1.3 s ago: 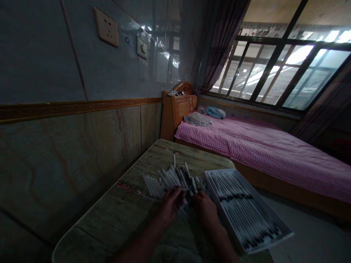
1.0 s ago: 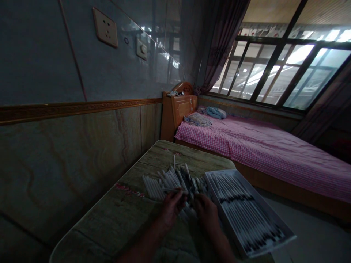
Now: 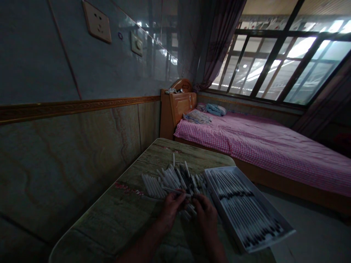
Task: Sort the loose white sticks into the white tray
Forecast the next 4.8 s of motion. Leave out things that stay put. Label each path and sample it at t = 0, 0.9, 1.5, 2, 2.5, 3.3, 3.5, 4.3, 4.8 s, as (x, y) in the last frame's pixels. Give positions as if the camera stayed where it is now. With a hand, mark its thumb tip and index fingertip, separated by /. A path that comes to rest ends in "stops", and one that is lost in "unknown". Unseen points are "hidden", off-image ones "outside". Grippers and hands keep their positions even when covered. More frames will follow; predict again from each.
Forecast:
white pen-like stick: (178, 192) (180, 195) (180, 197) (181, 196) (181, 197) (182, 198) (189, 198) (209, 185) (176, 195)
left hand: (186, 194)/(183, 193) (191, 199)/(188, 199) (192, 201)/(188, 201) (192, 202)/(188, 202) (192, 201)/(188, 203) (192, 207)/(189, 207) (192, 208)/(192, 202) (199, 193)/(202, 194) (164, 180)/(163, 177)
right hand: (195, 200)/(192, 198) (196, 207)/(192, 205) (198, 207)/(193, 209) (199, 207)/(193, 211) (197, 207)/(193, 214) (194, 208)/(189, 214) (200, 201)/(198, 213) (211, 195)/(209, 205) (188, 210)/(185, 207)

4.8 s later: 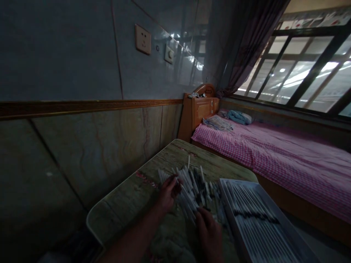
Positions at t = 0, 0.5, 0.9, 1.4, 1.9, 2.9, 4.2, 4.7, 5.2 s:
white pen-like stick: (188, 197) (186, 197) (187, 195) (189, 198) (194, 197) (188, 193) (187, 194) (183, 187) (182, 189)
left hand: (178, 178)/(177, 176) (178, 179)/(177, 178) (181, 182)/(180, 179) (185, 185)/(185, 184) (183, 183)/(184, 179) (187, 190)/(189, 189) (186, 186)/(187, 192) (184, 185)/(182, 182) (180, 182)/(180, 184)

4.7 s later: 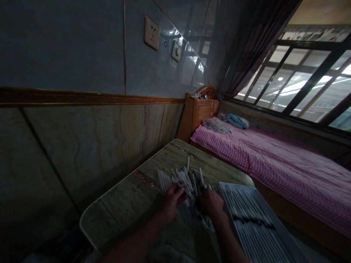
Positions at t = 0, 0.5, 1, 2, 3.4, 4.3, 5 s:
white pen-like stick: (184, 190) (183, 191) (182, 191) (183, 193) (188, 199) (193, 199) (193, 199)
left hand: (185, 187)/(183, 184) (181, 184)/(180, 186) (179, 184)/(179, 186) (180, 185)/(179, 189) (188, 189)/(186, 193) (193, 195)/(192, 196) (193, 195)/(191, 194)
right hand: (204, 197)/(203, 198) (204, 205)/(203, 206) (205, 220)/(203, 214) (205, 223)/(201, 218) (205, 225)/(201, 219) unknown

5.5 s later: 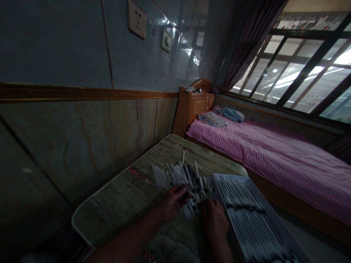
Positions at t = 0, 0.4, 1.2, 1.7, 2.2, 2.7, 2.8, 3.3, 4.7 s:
white pen-like stick: (188, 191) (189, 192) (190, 194) (190, 194) (190, 195) (190, 196) (191, 198) (191, 197) (190, 200)
left hand: (187, 188)/(185, 187) (188, 189)/(185, 188) (189, 191)/(186, 189) (190, 192)/(187, 191) (190, 194)/(186, 192) (191, 194)/(188, 193) (192, 195)/(188, 194) (192, 195)/(188, 193) (193, 198)/(189, 197)
right hand: (207, 205)/(203, 206) (205, 204)/(203, 201) (200, 205)/(199, 202) (200, 206)/(198, 204) (200, 206)/(197, 208) (200, 206)/(196, 210) (201, 206)/(197, 211) (202, 208)/(198, 212) (203, 214)/(199, 213)

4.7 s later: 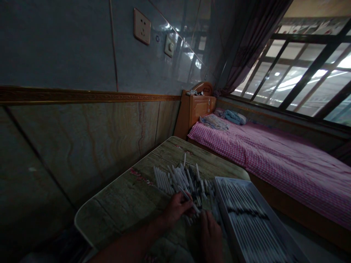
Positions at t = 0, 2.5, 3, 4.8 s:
white pen-like stick: (191, 203) (212, 201) (191, 200) (214, 192)
left hand: (194, 201)/(190, 200) (193, 188)/(195, 186) (180, 192)/(178, 188) (177, 185)/(177, 177)
right hand: (204, 218)/(200, 216) (214, 212)/(212, 206) (204, 215)/(201, 209) (218, 207)/(214, 212)

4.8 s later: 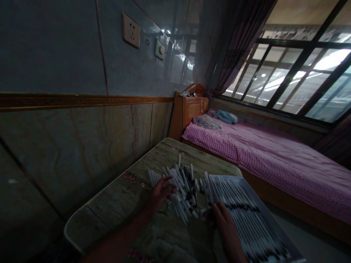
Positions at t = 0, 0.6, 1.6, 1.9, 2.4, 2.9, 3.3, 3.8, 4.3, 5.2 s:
white pen-like stick: (208, 189) (227, 191) hidden hidden hidden hidden hidden hidden hidden hidden
white pen-like stick: hidden hidden (173, 187) (175, 188) (172, 189) (172, 188) (172, 188) (173, 190) (179, 192) (181, 193)
left hand: (172, 186)/(172, 178) (173, 186)/(173, 183) (173, 189)/(177, 189) (176, 191)/(179, 188) (174, 184)/(174, 187) (172, 183)/(171, 185) (170, 181)/(168, 185) (173, 185)/(172, 187) (179, 192)/(179, 193) (177, 190)/(175, 189)
right hand: (212, 203)/(209, 209) (230, 197)/(230, 201) (190, 188)/(190, 189) (187, 190)/(187, 191) (195, 190)/(196, 192) (197, 193)/(197, 193) (193, 201)/(190, 201) (190, 203)/(186, 203) (189, 190)/(186, 181) (196, 194)/(196, 195)

